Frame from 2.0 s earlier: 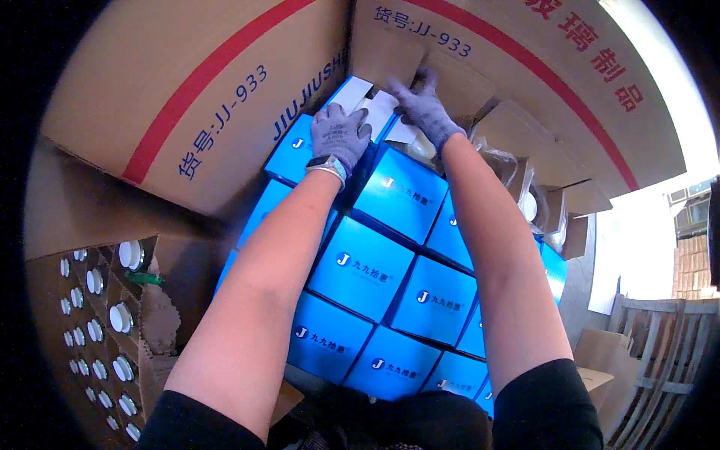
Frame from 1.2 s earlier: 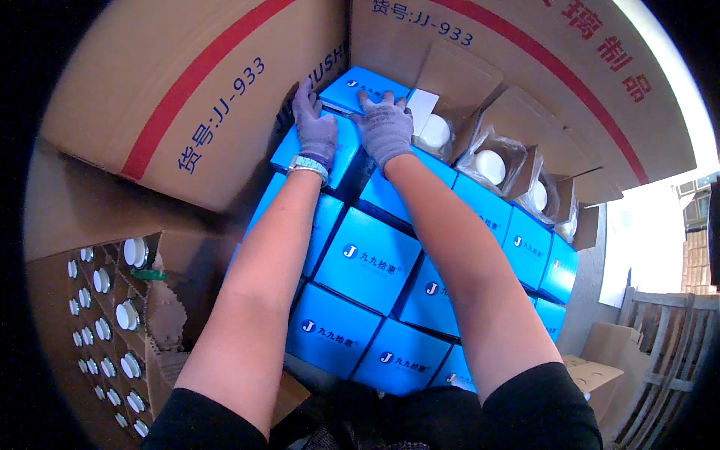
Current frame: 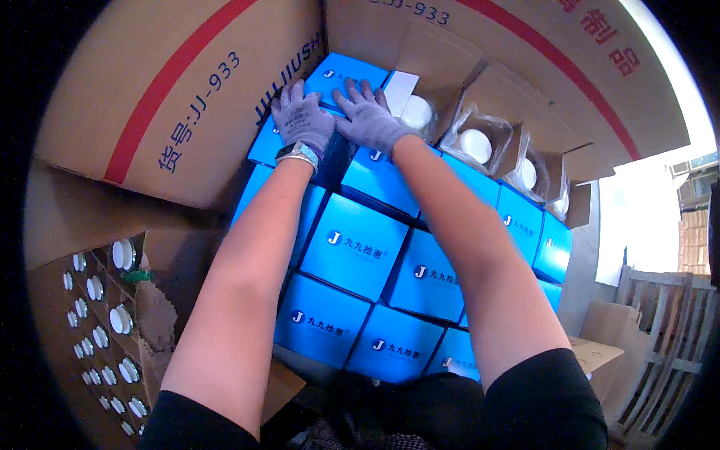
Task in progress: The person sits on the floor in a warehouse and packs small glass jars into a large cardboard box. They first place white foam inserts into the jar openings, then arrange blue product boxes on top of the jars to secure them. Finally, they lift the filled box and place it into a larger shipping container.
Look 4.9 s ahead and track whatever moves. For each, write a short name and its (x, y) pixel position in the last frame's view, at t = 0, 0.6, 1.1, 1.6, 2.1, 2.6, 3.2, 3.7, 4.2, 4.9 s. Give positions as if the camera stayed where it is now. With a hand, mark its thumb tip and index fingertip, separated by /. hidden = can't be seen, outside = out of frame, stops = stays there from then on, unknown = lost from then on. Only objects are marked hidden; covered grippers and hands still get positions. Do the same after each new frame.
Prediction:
left hand: (315, 110)/(315, 96) (384, 133)/(398, 99) (383, 95)/(384, 62) (424, 94)/(403, 79) (384, 124)/(413, 79) (392, 129)/(403, 101) (450, 163)/(455, 139) (453, 127)/(452, 95) (490, 77)/(474, 53) (456, 164)/(474, 128)
right hand: (333, 121)/(335, 94) (419, 142)/(417, 115) (395, 132)/(400, 97) (432, 120)/(436, 105) (432, 123)/(431, 108) (425, 138)/(418, 128) (477, 176)/(490, 147) (470, 151)/(477, 130) (451, 147)/(451, 137) (480, 158)/(479, 157)

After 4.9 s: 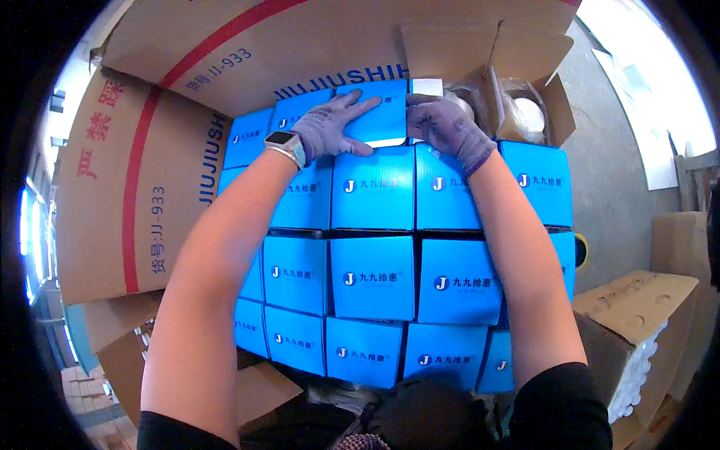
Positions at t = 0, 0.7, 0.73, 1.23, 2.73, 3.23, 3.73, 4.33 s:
small blue product box: (529, 115) (529, 115) (529, 115) (529, 115) (529, 115) (529, 115) (529, 115) (522, 101)
left hand: (367, 149)/(372, 99) (365, 144)/(367, 109) (365, 144)/(367, 110) (427, 134)/(426, 116) (431, 137)/(452, 94) (445, 141)/(451, 102) (446, 140)/(449, 101) (483, 136)/(482, 114)
right hand: (397, 124)/(398, 123) (402, 154)/(394, 139) (400, 153)/(391, 139) (437, 140)/(441, 103) (475, 116)/(466, 108) (474, 127)/(480, 116) (477, 132)/(475, 125) (503, 117)/(505, 105)

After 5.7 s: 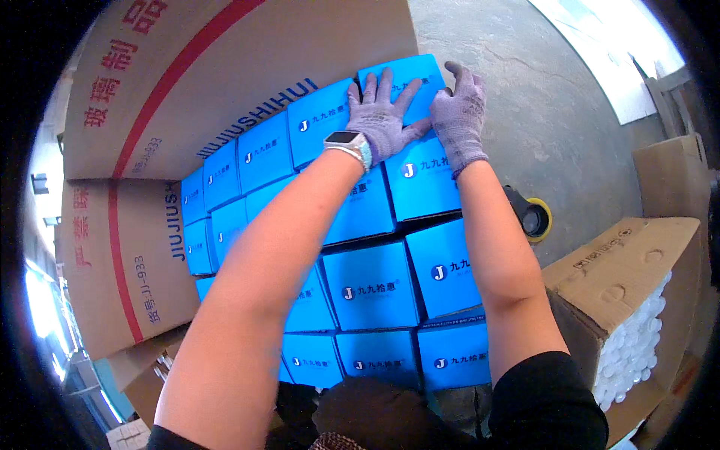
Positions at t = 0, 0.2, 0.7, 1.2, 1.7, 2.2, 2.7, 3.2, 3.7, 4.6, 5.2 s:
large cardboard carton with red stripe: (225, 73) (225, 73) (225, 73) (225, 73) (225, 73) (225, 73) (225, 73) (225, 73) (190, 49) outside outside
left hand: (420, 124)/(415, 78) (412, 135)/(400, 92) outside/(239, 437) outside outside outside outside (107, 423)/(119, 405) unknown
right hand: (443, 89)/(447, 68) (421, 90)/(436, 72) (370, 199)/(365, 153) (432, 354)/(416, 335) (397, 389)/(401, 365) unknown

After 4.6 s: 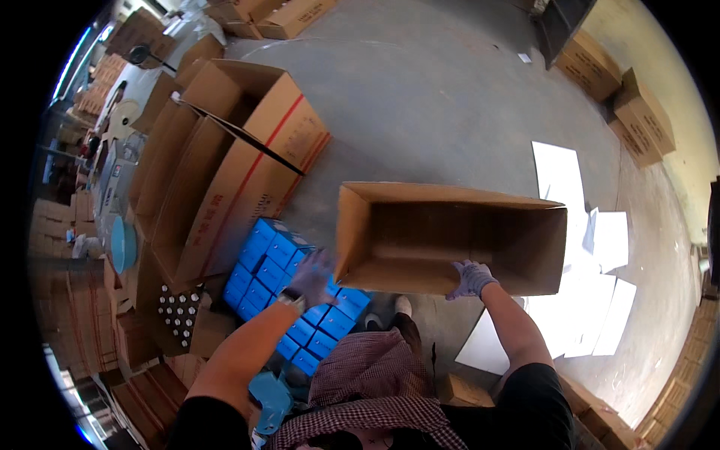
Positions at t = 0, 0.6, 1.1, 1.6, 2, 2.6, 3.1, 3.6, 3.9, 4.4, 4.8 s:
large cardboard carton with red stripe: (450, 240) (442, 241) (440, 228) (431, 234) (422, 228) (417, 225) stops
bunch of four blue boxes: hidden hidden hidden hidden hidden (334, 304) (346, 295) (345, 304) (311, 345) (372, 283) (469, 236)
left hand: (336, 304)/(340, 259) (386, 294)/(395, 279) (397, 291)/(395, 263) (395, 276)/(401, 266) (400, 269)/(401, 258) (326, 325)/(316, 329) (331, 310)/(319, 316) (325, 321)/(322, 319) (291, 387)/(298, 381) (312, 356)/(310, 340) (431, 229)/(425, 224)
right hand: (451, 298)/(455, 262) (475, 294)/(470, 281) (453, 302)/(463, 276) (483, 275)/(481, 259) (487, 269)/(489, 258) (352, 298)/(353, 282) (350, 270)/(359, 267) (347, 282)/(352, 281) (334, 336)/(332, 305) (426, 341)/(438, 284) (514, 239)/(505, 239)

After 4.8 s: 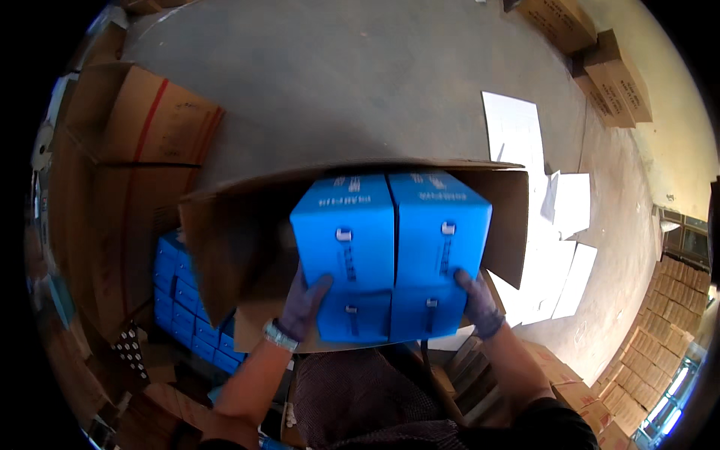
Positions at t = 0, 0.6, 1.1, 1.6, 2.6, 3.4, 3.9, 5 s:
bunch of four blue boxes: (393, 261) (416, 228) (427, 213) stops
bunch of four blue boxes: (223, 367) (223, 367) (223, 367) (223, 367) (213, 402) (347, 280) (344, 235) hidden
left hand: (326, 276)/(325, 251) (383, 217)/(373, 213) (376, 301)/(369, 274) (240, 384)/(237, 387) outside/(249, 446) (274, 336)/(265, 320) (306, 214)/(299, 218) (197, 329)/(195, 333)
right hand: (461, 274)/(448, 253) (421, 231)/(437, 208) (391, 239)/(393, 220) (265, 360)/(265, 335) (246, 424)/(229, 383) (420, 335)/(429, 288) (369, 215)/(390, 211) (187, 301)/(197, 282)

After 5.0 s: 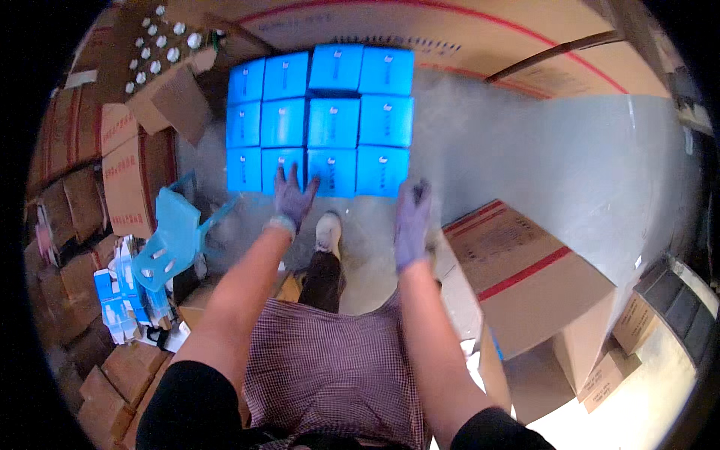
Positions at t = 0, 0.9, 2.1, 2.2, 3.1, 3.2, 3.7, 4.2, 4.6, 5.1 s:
bunch of four blue boxes: (359, 147) (358, 154) (553, 387) (552, 381) (520, 323) (520, 325) (517, 308) (521, 313) (516, 308) (518, 302)
left hand: (317, 180)/(293, 167) (317, 158)/(310, 141) (555, 384)/(556, 348) (553, 377)/(554, 342) (536, 314)/(527, 283) (535, 314)/(525, 284) (524, 288)/(510, 265) (526, 303)/(521, 275) (517, 294)/(517, 273) (517, 273)/(511, 258)
right hand: (405, 185)/(426, 183) (393, 147)/(403, 140) (542, 417)/(537, 404) (543, 410)/(537, 396) (531, 335)/(514, 326) (531, 335)/(513, 327) (527, 328)/(521, 318) (530, 331)/(519, 319) (526, 326)/(514, 317) (530, 328)/(527, 319)

